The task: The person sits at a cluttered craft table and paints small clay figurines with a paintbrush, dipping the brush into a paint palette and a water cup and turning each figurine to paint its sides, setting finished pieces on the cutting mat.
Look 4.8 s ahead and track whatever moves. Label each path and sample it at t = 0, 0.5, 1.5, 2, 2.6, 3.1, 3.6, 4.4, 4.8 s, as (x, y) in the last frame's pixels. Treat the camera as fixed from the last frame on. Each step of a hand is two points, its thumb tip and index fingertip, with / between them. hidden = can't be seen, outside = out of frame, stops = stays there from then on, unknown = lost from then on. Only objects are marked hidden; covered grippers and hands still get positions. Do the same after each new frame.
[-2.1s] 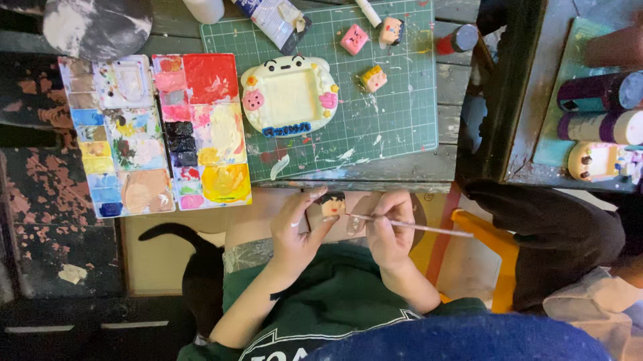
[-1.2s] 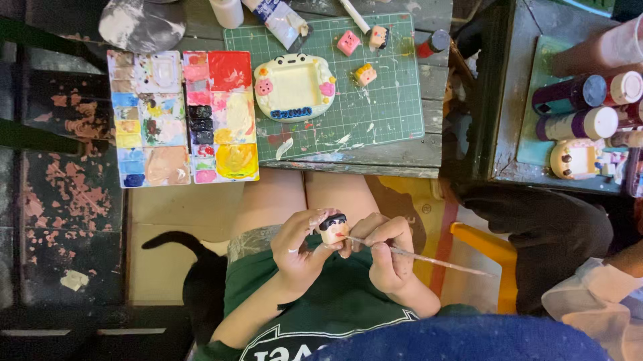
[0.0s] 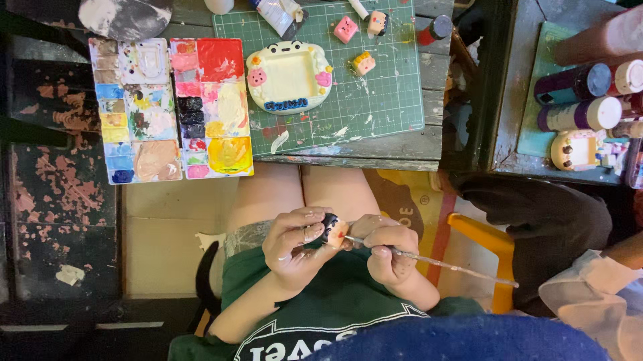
thin paintbrush: (431, 261) (432, 261) (431, 261) (431, 260) (434, 262) (431, 266) (431, 263) (432, 262) (437, 246)
left hand: (344, 240)/(319, 228) (344, 243)/(319, 230) (343, 244)/(319, 234) (343, 244)/(318, 234) (345, 245)/(319, 234) (345, 246)/(319, 234) (344, 244)/(319, 234) (342, 243)/(318, 235) (331, 245)/(326, 210)
right hand: (375, 243)/(371, 239) (374, 244)/(370, 240) (375, 243)/(370, 240) (377, 245)/(372, 239) (379, 245)/(373, 241) (374, 249)/(371, 242) (376, 245)/(370, 243) (382, 247)/(375, 242) (391, 246)/(389, 236)

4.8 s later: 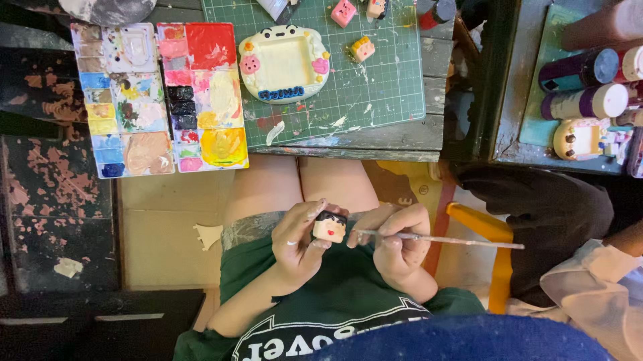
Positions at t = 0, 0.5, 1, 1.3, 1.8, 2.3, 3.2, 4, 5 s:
black-haired clay head figurine: (331, 227) (337, 230) (336, 230) (336, 229) (336, 230) (336, 230) (342, 231) stops
left hand: (329, 239)/(324, 203) (335, 241)/(334, 207) (335, 240)/(333, 207) (335, 240)/(334, 206) (336, 239)/(333, 207) (336, 241)/(333, 207) (341, 240)/(340, 207) (342, 245)/(337, 212) (342, 244)/(337, 213)
right hand: (390, 239)/(388, 228) (383, 236)/(379, 229) (378, 235)/(376, 229) (379, 234)/(376, 228) (378, 234)/(374, 229) (376, 232)/(374, 228) (380, 238)/(379, 232) stops

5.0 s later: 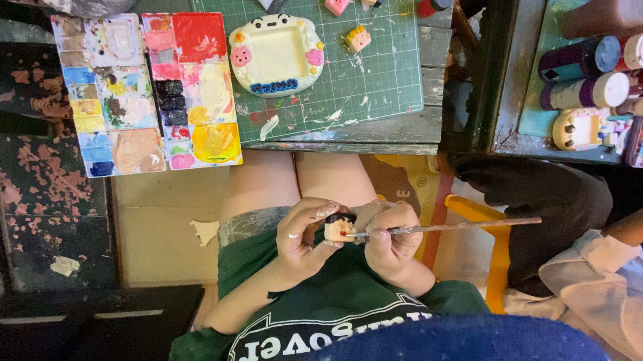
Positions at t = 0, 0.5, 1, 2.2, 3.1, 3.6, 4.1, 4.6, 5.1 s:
thin paintbrush: (444, 228) (444, 221) (442, 223) (440, 219) (470, 191) (456, 114) (444, 174) (444, 185) (445, 184)
black-haired clay head figurine: (340, 228) (337, 227) (336, 227) (336, 227) (338, 207) (344, 150) (349, 178) (348, 205) (351, 207)
left hand: (339, 240)/(334, 208) (334, 233)/(338, 202) (334, 235)/(338, 202) (333, 234)/(336, 202) (335, 221)/(331, 194) (343, 167)/(334, 145) (357, 195)/(334, 175) (356, 223)/(334, 203) (359, 224)/(336, 203)
right hand: (379, 234)/(377, 228) (390, 226)/(379, 223) (385, 228)/(374, 226) (383, 224)/(372, 224) (442, 173)/(429, 173) (434, 93)/(426, 98) (402, 179)/(392, 178) (397, 200)/(387, 201) (396, 197)/(390, 202)

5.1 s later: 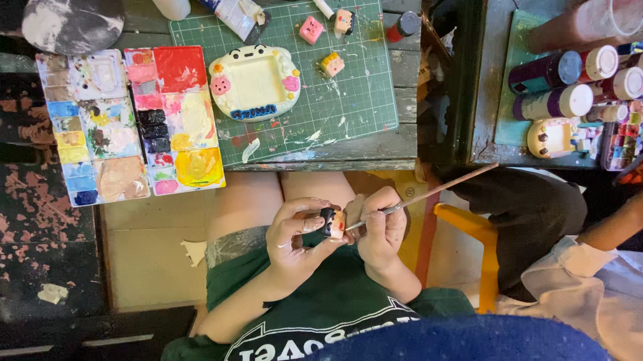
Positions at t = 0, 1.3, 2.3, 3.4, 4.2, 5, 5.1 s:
thin paintbrush: (420, 198) (423, 201) (424, 202) (426, 203) (447, 149) (421, 167) (422, 167)
black-haired clay head figurine: (333, 223) (334, 224) (333, 225) (333, 225) (318, 174) (354, 110) (353, 107)
left hand: (342, 238)/(318, 220) (344, 241)/(319, 223) (343, 244)/(319, 223) (342, 241)/(319, 223) (313, 191)/(303, 165) (342, 128)/(335, 106) (336, 128)/(332, 108)
right hand: (375, 211)/(370, 216) (377, 216)/(368, 218) (379, 218)/(367, 219) (378, 219)/(367, 220) (421, 131)/(412, 134) (400, 148)/(395, 148) (401, 149)/(396, 148)

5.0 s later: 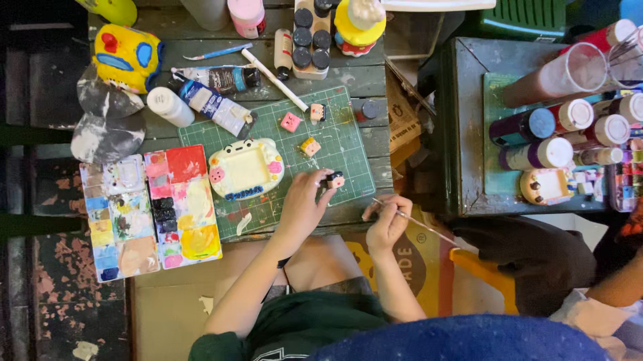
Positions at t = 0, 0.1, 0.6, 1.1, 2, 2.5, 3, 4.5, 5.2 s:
thin paintbrush: (415, 221) (416, 221) (417, 225) (410, 224) (406, 306) (409, 303) (419, 325) (418, 314) (418, 316)
yellow-haired clay head figurine: (310, 146) (310, 146) (310, 146) (311, 151) (294, 317) (297, 315) (300, 318) stops
left hand: (335, 190)/(327, 171) (329, 190)/(324, 173) (296, 161)/(295, 135) (312, 165)/(306, 141) (327, 306)/(298, 283) (330, 309)/(301, 285) (334, 312)/(307, 287) stops
right hand: (392, 203)/(388, 203) (394, 204)/(389, 204) (391, 206)/(387, 206) (383, 203)/(381, 201) (362, 304)/(359, 292) (359, 301)/(355, 292) (356, 310)/(359, 298) (363, 306)/(358, 299) (363, 309)/(360, 299)

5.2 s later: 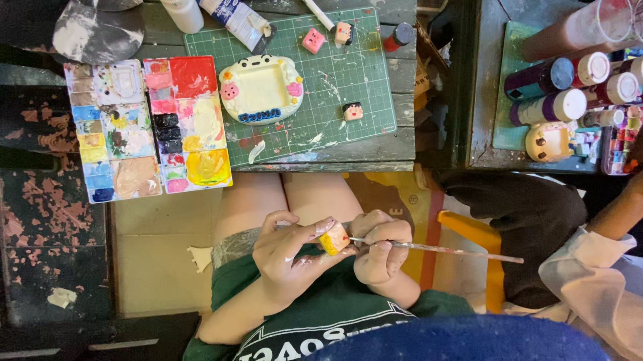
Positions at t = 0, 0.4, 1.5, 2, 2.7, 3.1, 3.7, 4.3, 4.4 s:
thin paintbrush: (436, 250) (442, 266) (441, 279) (440, 283) (450, 278) (450, 273) (453, 274) (453, 261) (452, 259)
yellow-haired clay head figurine: (335, 239) (335, 241) (346, 244) (347, 246) (347, 247) (346, 246) (347, 247) (345, 243) (345, 242)
left hand: (351, 250)/(328, 222) (356, 255)/(327, 228) (350, 252)/(332, 236) (350, 255)/(333, 235) (350, 256)/(333, 239) (351, 255)/(332, 238) (353, 255)/(331, 243) (353, 255)/(333, 228) (351, 255)/(332, 229)
right hand: (380, 243)/(374, 236) (379, 255)/(376, 245) (388, 263)/(384, 248) (385, 265)/(380, 250) (392, 265)/(384, 250) (393, 260)/(386, 247) (392, 262)/(387, 247) (399, 251)/(387, 241) (395, 249)/(385, 241)

